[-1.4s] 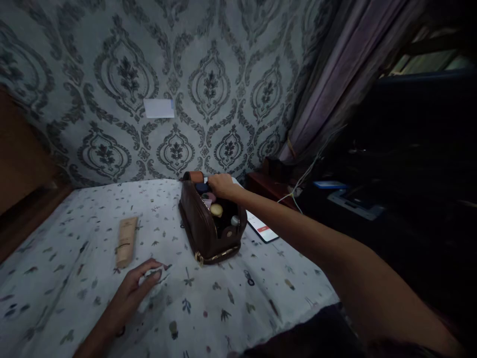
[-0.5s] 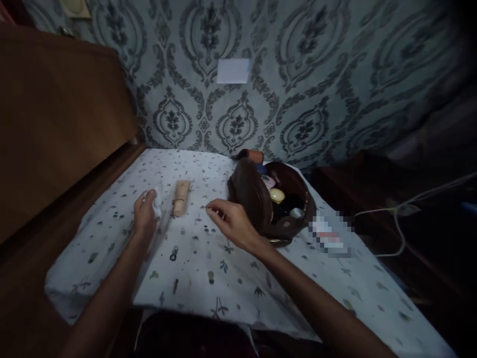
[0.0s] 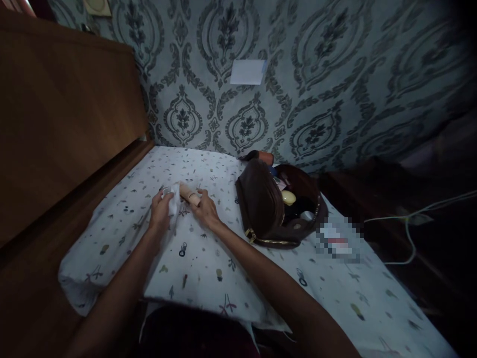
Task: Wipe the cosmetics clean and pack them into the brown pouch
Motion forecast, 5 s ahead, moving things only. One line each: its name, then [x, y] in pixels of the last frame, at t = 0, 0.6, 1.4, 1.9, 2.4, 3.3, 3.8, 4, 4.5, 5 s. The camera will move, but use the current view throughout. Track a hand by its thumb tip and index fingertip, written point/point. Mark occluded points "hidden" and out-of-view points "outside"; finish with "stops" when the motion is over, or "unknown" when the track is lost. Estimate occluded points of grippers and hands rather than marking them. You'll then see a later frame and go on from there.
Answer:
beige cosmetic tube: [191, 196] [187, 210] [183, 223] [194, 228] [190, 226] [180, 224] [193, 231] [190, 230] [193, 231] [180, 228]
white wet wipe: [174, 204] [175, 200] [212, 229] [183, 218] [164, 219] [206, 228] [179, 224] [164, 222] [171, 228] [207, 235]
left hand: [173, 192]/[170, 188] [178, 195]/[179, 190] [206, 231]/[215, 226] [178, 223]/[187, 217] [163, 221]/[170, 213] [196, 234]/[205, 224] [168, 230]/[178, 217] [157, 227]/[165, 214] [163, 233]/[172, 218] [198, 241]/[206, 227]
right hand: [193, 204]/[195, 193] [183, 216]/[186, 207] [209, 235]/[208, 229] [203, 238]/[206, 229] [204, 234]/[204, 227] [209, 236]/[207, 225] [202, 241]/[206, 231] [202, 241]/[205, 230] [203, 238]/[205, 223] [208, 239]/[205, 228]

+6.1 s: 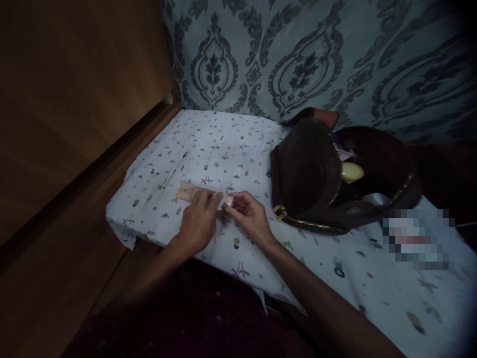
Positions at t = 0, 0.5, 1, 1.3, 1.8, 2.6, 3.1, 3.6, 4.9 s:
beige cosmetic tube: [200, 195] [210, 200] [209, 199] [207, 198] [207, 202] [206, 200] [197, 195] [207, 199] [225, 192]
white wet wipe: [222, 202] [188, 190] [185, 189] [211, 199] [185, 192] [179, 190] [226, 208] [180, 187] [186, 193]
left hand: [210, 209]/[222, 195] [181, 195]/[188, 183] [179, 195]/[187, 181] [201, 203]/[211, 193] [179, 197]/[185, 190] [173, 197]/[182, 185] [213, 215]/[229, 199] [176, 192]/[184, 179] [192, 185]/[190, 187]
right hand: [224, 208]/[228, 198] [223, 211]/[226, 199] [223, 211]/[227, 199] [224, 212]/[227, 200] [225, 214]/[222, 206] [220, 213]/[222, 201] [222, 214]/[223, 201] [221, 211]/[222, 200] [247, 190]/[247, 187]

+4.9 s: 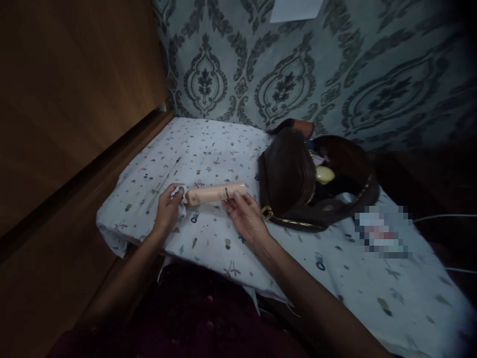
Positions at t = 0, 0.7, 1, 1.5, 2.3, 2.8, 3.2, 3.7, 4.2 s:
beige cosmetic tube: [217, 194] [232, 205] [220, 210] [225, 203] [285, 217] [363, 162] [331, 156] [328, 159] [328, 158]
white wet wipe: [180, 195] [203, 203] [214, 202] [216, 212] [247, 195] [334, 123] [249, 170] [238, 189] [229, 197]
left hand: [185, 188]/[183, 190] [210, 198]/[213, 196] [222, 196]/[225, 201] [235, 187]/[224, 186] [248, 197]/[253, 194] [295, 134]/[330, 115] [244, 170]/[252, 165] [237, 188]/[244, 187] [230, 196]/[235, 195]
right hand: [236, 191]/[237, 189] [226, 200]/[228, 198] [211, 220]/[212, 209] [223, 222]/[230, 205] [316, 243]/[327, 217] [406, 186]/[421, 155] [349, 168]/[357, 148] [342, 178]/[351, 150] [352, 182]/[356, 171]

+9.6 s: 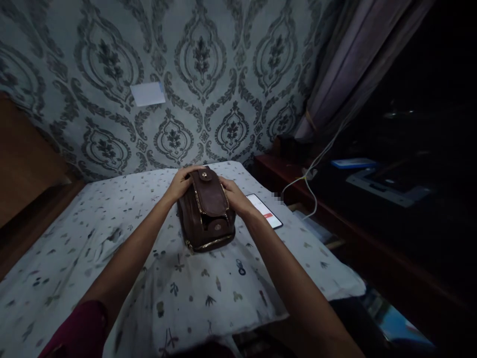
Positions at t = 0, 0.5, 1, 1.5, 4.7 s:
left hand: [200, 177]/[206, 171] [196, 193]/[209, 181] [207, 208]/[206, 188] [189, 190]/[196, 177] [203, 154]/[200, 159]
right hand: [210, 183]/[201, 180] [218, 190]/[214, 181] [216, 198]/[214, 187] [195, 219]/[208, 193] [196, 218]/[206, 196]

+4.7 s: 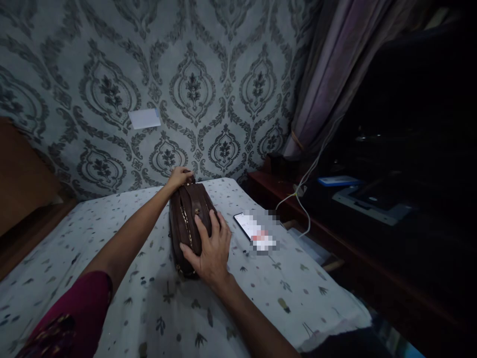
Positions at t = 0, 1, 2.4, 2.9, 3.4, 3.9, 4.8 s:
left hand: [195, 172]/[192, 176] [178, 179]/[179, 182] [198, 178]/[191, 182] [187, 182]/[180, 185] [179, 182]/[175, 187] [184, 188]/[182, 187] [202, 187]/[200, 189]

